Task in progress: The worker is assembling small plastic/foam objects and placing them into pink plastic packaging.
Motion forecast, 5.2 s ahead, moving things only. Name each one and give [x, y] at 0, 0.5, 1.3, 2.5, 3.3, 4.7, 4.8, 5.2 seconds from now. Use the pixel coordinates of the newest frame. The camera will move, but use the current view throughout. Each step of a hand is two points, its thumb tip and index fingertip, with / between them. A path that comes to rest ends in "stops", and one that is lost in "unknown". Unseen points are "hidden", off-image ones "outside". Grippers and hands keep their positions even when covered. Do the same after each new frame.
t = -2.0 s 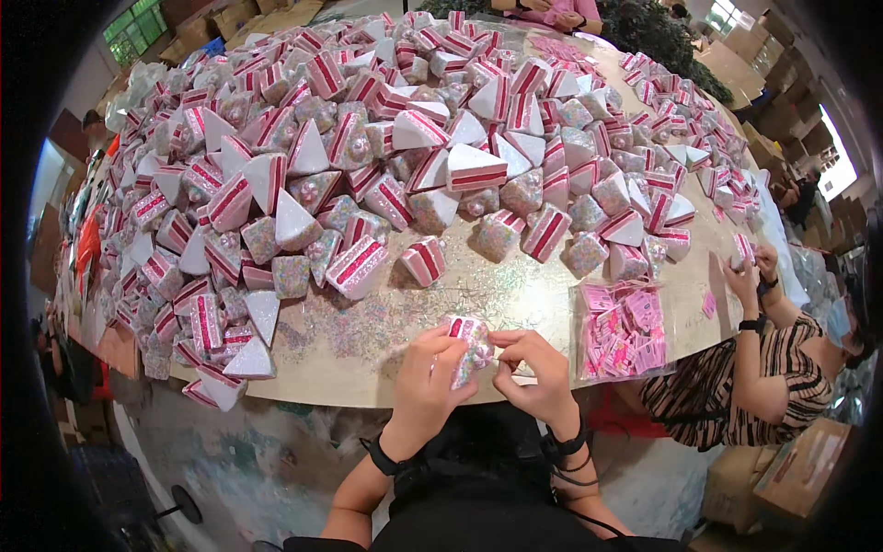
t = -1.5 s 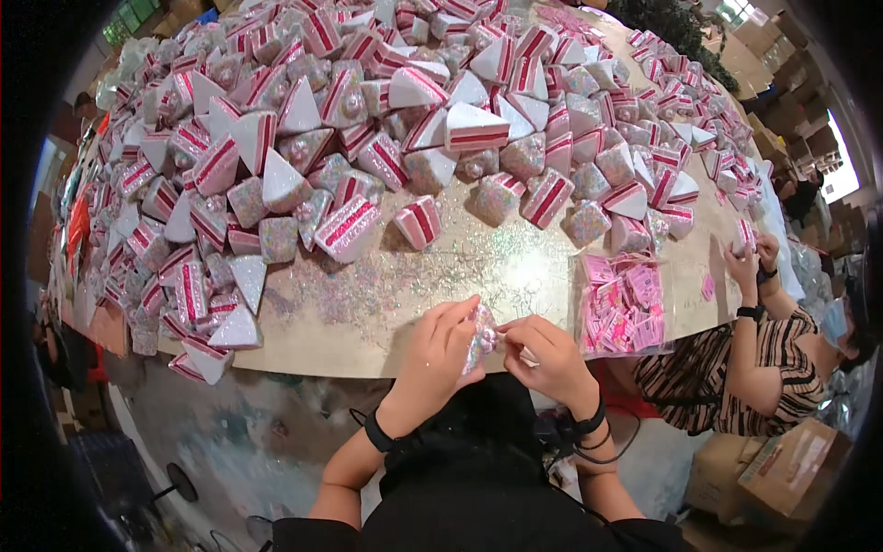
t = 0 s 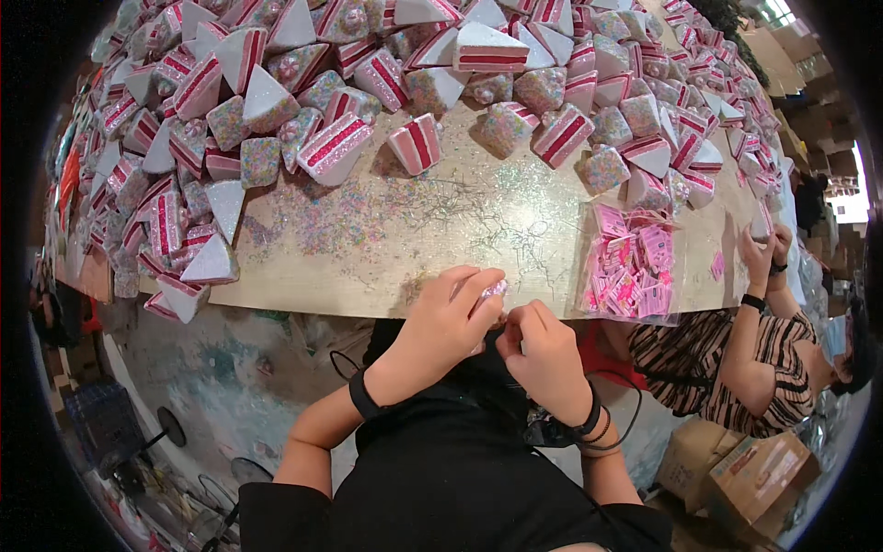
glittery cake slice ornament: [490, 294] [480, 297] [480, 298] [478, 292] [461, 290] [762, 184] hidden hidden
small pink paper tag: hidden [492, 339] [487, 330] [482, 336] [457, 338] [744, 187] hidden hidden
left hand: [476, 332]/[493, 296] [476, 330]/[488, 286] [475, 318]/[481, 284] [475, 316]/[480, 283] [470, 302]/[452, 286] [472, 272]/[468, 257] [463, 270]/[458, 245] [420, 246]/[409, 218]
right hand: [506, 326]/[514, 322] [502, 314]/[506, 316] [508, 323]/[504, 312] [504, 310]/[497, 308] [478, 304]/[481, 318] [731, 169]/[725, 169] [676, 160]/[674, 159] [431, 430]/[416, 428]

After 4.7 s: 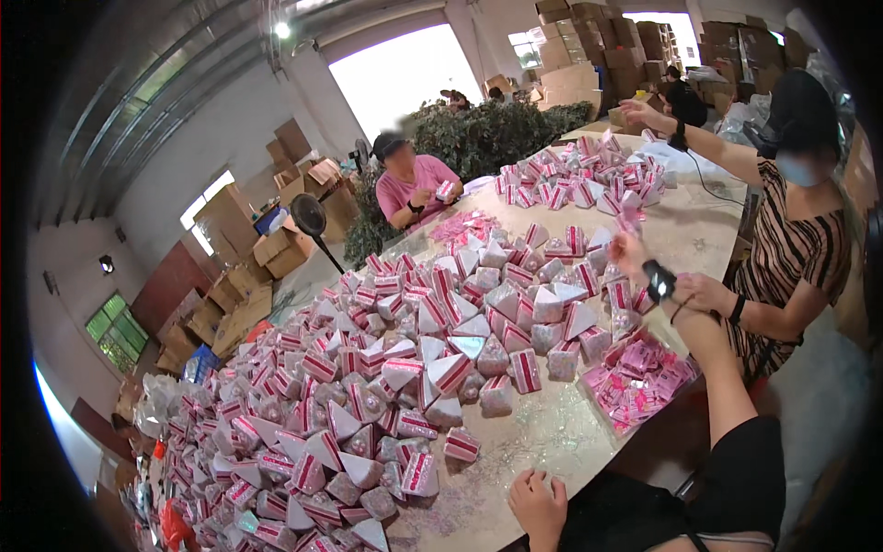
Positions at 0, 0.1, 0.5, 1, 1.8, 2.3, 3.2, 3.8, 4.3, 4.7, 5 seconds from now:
clear bag of pink tags: [637, 378] [637, 378] [637, 378] [637, 378] [637, 378] [637, 378] [637, 378] [634, 375] [619, 369] stops
left hand: [553, 480]/[542, 476] [549, 484]/[531, 475] [507, 494]/[489, 486] [436, 502]/[418, 496] [538, 549]/[537, 530] [328, 503]/[332, 504] [464, 483]/[455, 483] [493, 500]/[481, 497] [521, 496]/[517, 493] [527, 494]/[525, 492] [527, 494]/[525, 492]
right hand: [612, 234]/[611, 240] [582, 292]/[581, 294] outside outside outside outside outside [643, 406]/[646, 387] [635, 389]/[630, 368] [627, 381]/[620, 362] [625, 378]/[622, 362]

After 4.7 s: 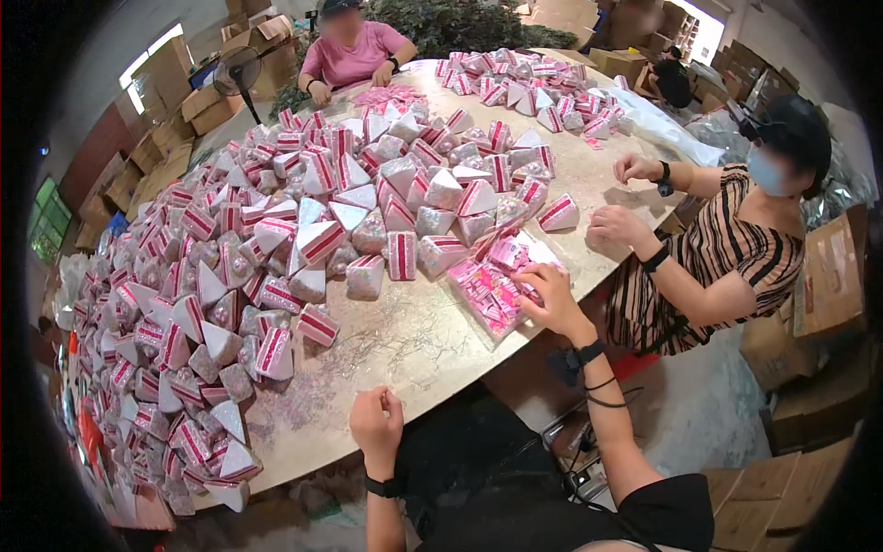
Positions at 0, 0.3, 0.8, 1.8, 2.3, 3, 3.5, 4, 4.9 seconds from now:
small pink paper tag: hidden hidden hidden [493, 301] [450, 335] [446, 348] [425, 366] [320, 388] [339, 393]
left hand: [387, 395]/[385, 391] [388, 394]/[386, 392] [388, 395]/[387, 395] [389, 368]/[381, 365] [435, 323]/[429, 320] [430, 339]/[428, 337] [407, 368]/[398, 355] [329, 383]/[315, 362] [361, 373]/[346, 353]
right hand: [519, 301]/[517, 279] [519, 297]/[519, 279] [512, 298]/[520, 285] [489, 279]/[504, 291] [491, 293]/[503, 306] [444, 346]/[436, 324] [428, 356]/[418, 343] [445, 338]/[443, 329] [415, 341]/[416, 336]

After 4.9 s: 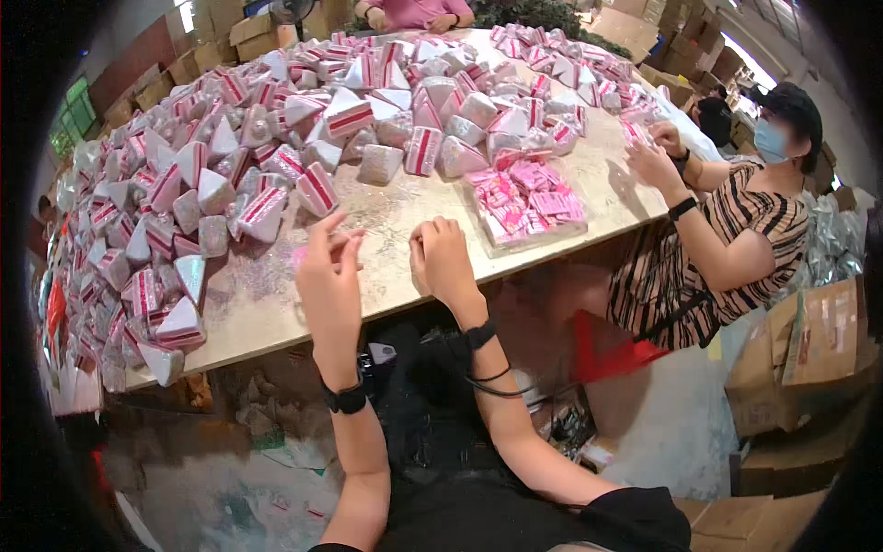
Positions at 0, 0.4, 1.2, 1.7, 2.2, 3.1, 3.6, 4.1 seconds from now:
left hand: [355, 239]/[347, 216] [369, 245]/[361, 224] [389, 230]/[383, 210] [376, 242]/[371, 228] [389, 246]/[370, 213] [403, 248]/[395, 231] [408, 250]/[403, 238] [413, 254]/[413, 233]
right hand: [417, 243]/[420, 239] [416, 253]/[419, 245] [425, 253]/[429, 235] [440, 265]/[447, 259] [447, 237]/[450, 233] [432, 256]/[431, 229] [418, 255]/[417, 237] [423, 253]/[422, 240]

